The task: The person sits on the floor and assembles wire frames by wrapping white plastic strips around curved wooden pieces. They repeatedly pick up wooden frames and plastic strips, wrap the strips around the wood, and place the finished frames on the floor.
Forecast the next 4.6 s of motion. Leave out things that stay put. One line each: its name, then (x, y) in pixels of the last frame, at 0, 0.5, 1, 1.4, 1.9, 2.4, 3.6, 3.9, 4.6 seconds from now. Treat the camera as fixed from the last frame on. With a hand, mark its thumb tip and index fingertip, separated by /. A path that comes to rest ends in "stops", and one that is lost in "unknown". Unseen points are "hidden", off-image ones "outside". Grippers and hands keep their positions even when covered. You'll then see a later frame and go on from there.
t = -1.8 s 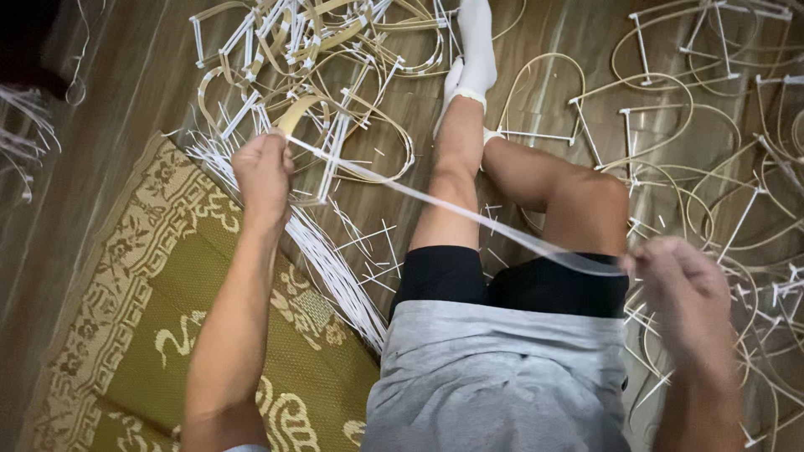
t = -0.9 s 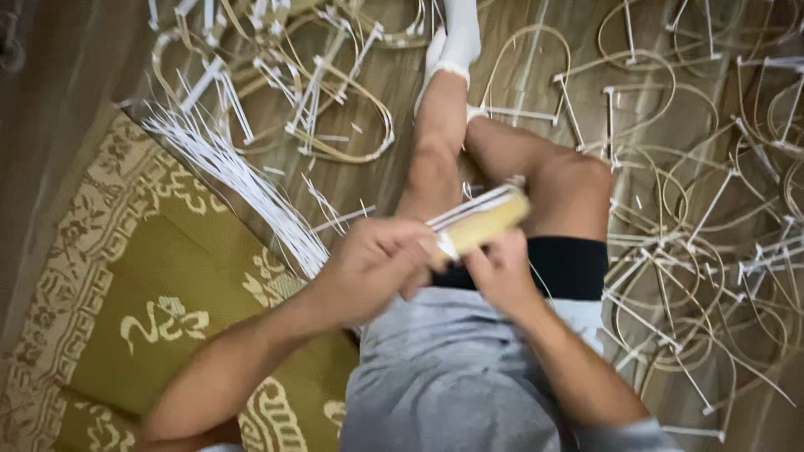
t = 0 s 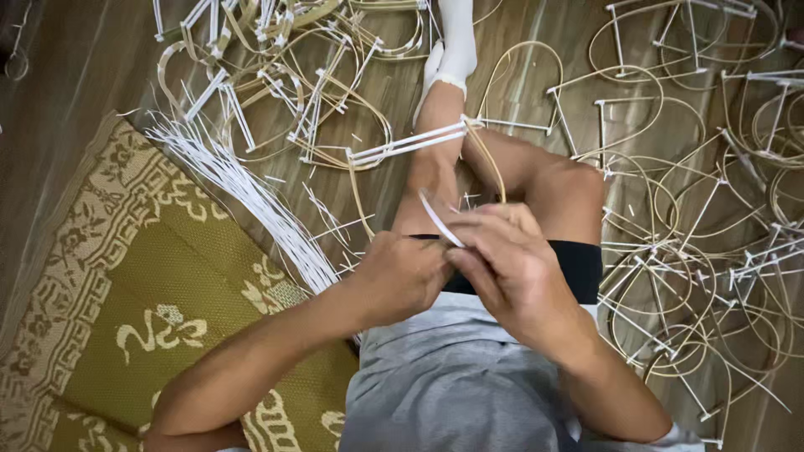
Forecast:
curved wooden frame with white crossbars: (425, 195) (399, 148) (422, 154) (349, 129) (455, 215) (498, 255) (427, 169) (409, 135) (435, 187)
long white plastic strip: (440, 223) (463, 234) (448, 207) (495, 191) (446, 240) (453, 221) (455, 204) (424, 203) (422, 232)
left hand: (452, 264)/(444, 263) (444, 237)/(425, 237) (389, 159)/(387, 175) (323, 133)/(319, 153) (439, 240)/(422, 242) (457, 268)/(461, 289) (425, 236)/(413, 241) (381, 158)/(371, 182) (413, 220)/(395, 233)
right hand: (455, 254)/(452, 230) (477, 272)/(465, 267) (461, 254)/(450, 251) (646, 261)/(651, 274) (457, 263)/(447, 271) (446, 179)/(441, 177) (458, 247)/(455, 245) (445, 257)/(438, 248) (423, 245)/(420, 229)

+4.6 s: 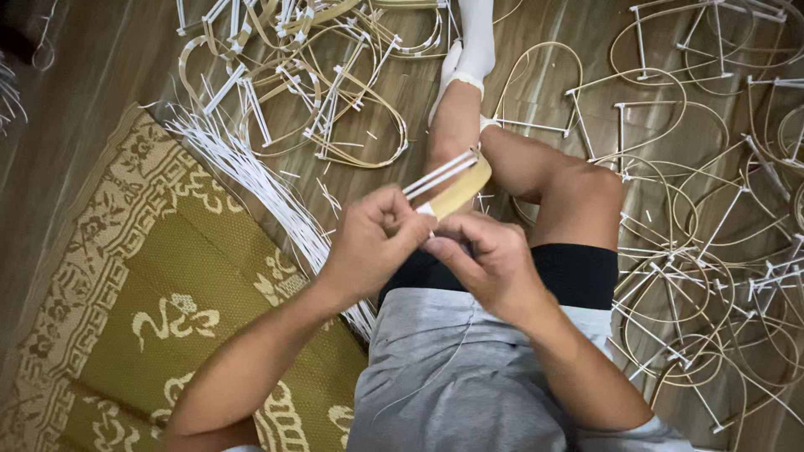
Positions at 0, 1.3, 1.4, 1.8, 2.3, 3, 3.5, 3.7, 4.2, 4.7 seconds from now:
curved wooden frame with white crossbars: (450, 191) (398, 155) (378, 141) (430, 174) (347, 115) (439, 166) (304, 112) (361, 135) (462, 204) (512, 253)
long white plastic strip: (435, 236) (451, 229) (450, 213) (456, 200) (463, 213) (459, 197) (443, 197) (489, 214) (454, 246) (461, 219)
left hand: (427, 223)/(408, 235) (438, 239)/(436, 235) (428, 223)/(419, 226) (427, 233)/(419, 240) (411, 208)/(396, 214) (409, 215)/(409, 232) (281, 115)/(292, 142) (335, 140)/(343, 159) (446, 233)/(433, 243) (465, 257)/(464, 278)
right hand: (436, 249)/(433, 233) (462, 271)/(460, 261) (478, 269)/(471, 264) (456, 244)/(456, 244) (478, 266)/(472, 264) (458, 245)/(453, 244) (622, 230)/(619, 218) (614, 273)/(630, 268) (459, 260)/(451, 263) (454, 177)/(452, 176)

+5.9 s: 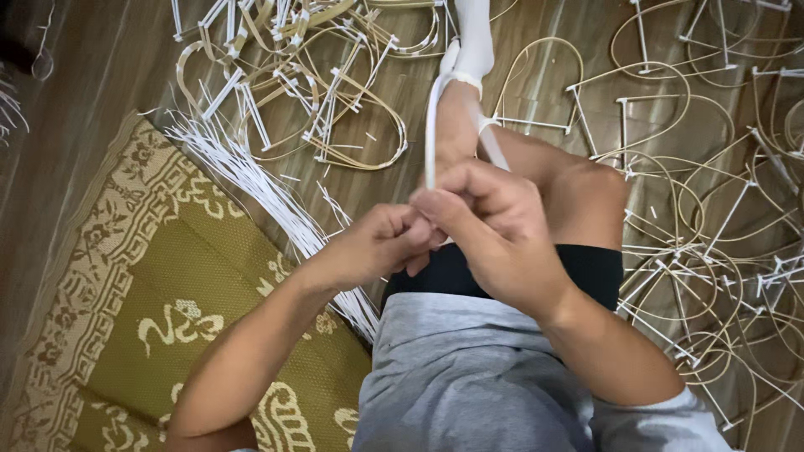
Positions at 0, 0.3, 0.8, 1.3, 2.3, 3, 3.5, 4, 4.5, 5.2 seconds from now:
long white plastic strip: (432, 144) (443, 216) (426, 211) (426, 200) (473, 196) (517, 280) (494, 270) (430, 184) (441, 171) (448, 195)
left hand: (436, 234)/(433, 252) (406, 221)/(410, 239) (398, 221)/(404, 237) (412, 227)/(422, 214) (429, 227)/(422, 213) (430, 220)/(421, 208) (439, 229)/(430, 208) (441, 228)/(428, 212) (445, 233)/(434, 212) (427, 237)/(422, 239)
right hand: (438, 201)/(426, 213) (457, 270)/(452, 274) (464, 254)/(459, 253) (427, 248)/(424, 249) (441, 240)/(439, 241) (593, 194)/(600, 162) (430, 193)/(432, 202) (428, 189)/(428, 153) (452, 218)/(473, 164) (448, 255)/(441, 259)

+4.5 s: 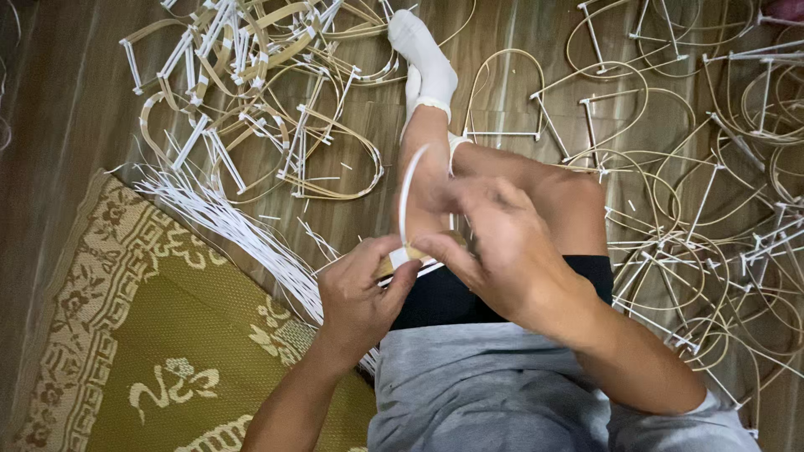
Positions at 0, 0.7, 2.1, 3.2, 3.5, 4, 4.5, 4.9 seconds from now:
curved wooden frame with white crossbars: (410, 257) (404, 248) (426, 249) (414, 252) (410, 247) (424, 268) (427, 274) (364, 279)
long white plastic strip: (404, 201) (415, 224) (431, 262) (434, 269) (400, 329) (408, 270) (380, 241) (367, 197)
left hand: (418, 262)/(403, 243) (402, 267)/(398, 268) (391, 258)/(389, 281) (397, 272)/(396, 255) (394, 259)/(384, 241) (405, 284)/(393, 261) (406, 292)/(393, 267) (394, 281)/(361, 258)
right hand: (420, 252)/(432, 195) (422, 289)/(416, 292) (410, 308)/(398, 314) (402, 287)/(395, 277) (390, 362)/(391, 356) (396, 209)/(405, 216) (375, 247)/(362, 218) (381, 280)/(375, 238)

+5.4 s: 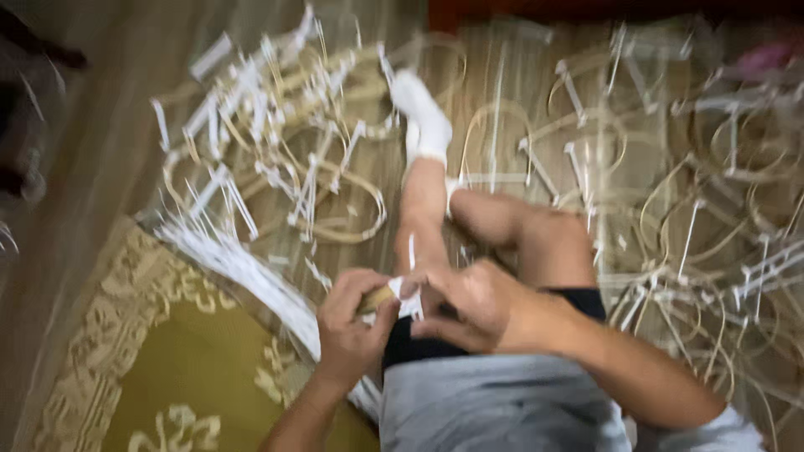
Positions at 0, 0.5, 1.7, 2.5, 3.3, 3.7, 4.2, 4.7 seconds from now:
curved wooden frame with white crossbars: (392, 295) (422, 258) (340, 244) (431, 314) (432, 299) (435, 301) stops
long white plastic strip: (411, 270) (479, 334) (427, 272) (507, 231) (442, 413) (434, 451) outside (419, 449)
left hand: (396, 293)/(384, 277) (410, 270)/(396, 253) (320, 252)/(309, 239) (420, 316)/(411, 295) (425, 313)/(413, 291) (426, 311)/(416, 291) (431, 315)/(420, 293) (433, 316)/(421, 293)
right hand: (425, 332)/(408, 282) (595, 238)/(570, 198) (518, 303)/(511, 268) (445, 296)/(450, 283) (447, 322)/(458, 308) (446, 319)/(458, 316) (449, 318)/(466, 320) (452, 325)/(462, 318)

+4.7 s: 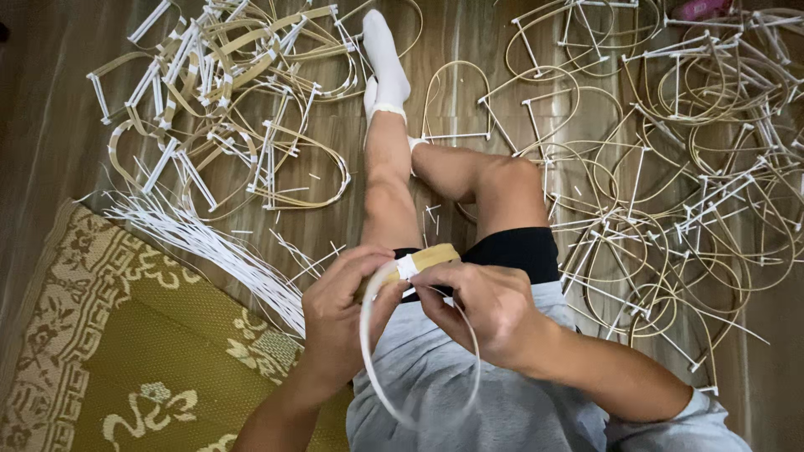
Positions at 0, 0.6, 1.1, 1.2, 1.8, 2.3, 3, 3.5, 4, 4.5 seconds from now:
curved wooden frame with white crossbars: (410, 267) (402, 280) (391, 300) (388, 299) (418, 302) (399, 294) (400, 298) (398, 304) (392, 308) (394, 312)
long white plastic strip: (396, 408) (414, 394) (413, 374) (433, 376) (458, 190) (413, 274) (402, 279) (401, 276) (406, 294) (410, 305)
left hand: (404, 285)/(391, 263) (406, 290)/(398, 270) (408, 304)/(396, 281) (408, 306)/(397, 283) (406, 313)/(402, 290) (409, 304)/(399, 283) (405, 307)/(399, 287) (409, 311)/(401, 291) (408, 313)/(399, 291) (409, 319)/(397, 296)
right hand: (422, 288)/(429, 275) (419, 286)/(430, 271) (413, 276)/(408, 251) (410, 279)/(406, 256) (513, 51)/(518, 42) (417, 275)/(424, 251) (433, 341)/(437, 332) (428, 310)/(425, 315) (416, 296)/(391, 272) (432, 313)/(419, 294)

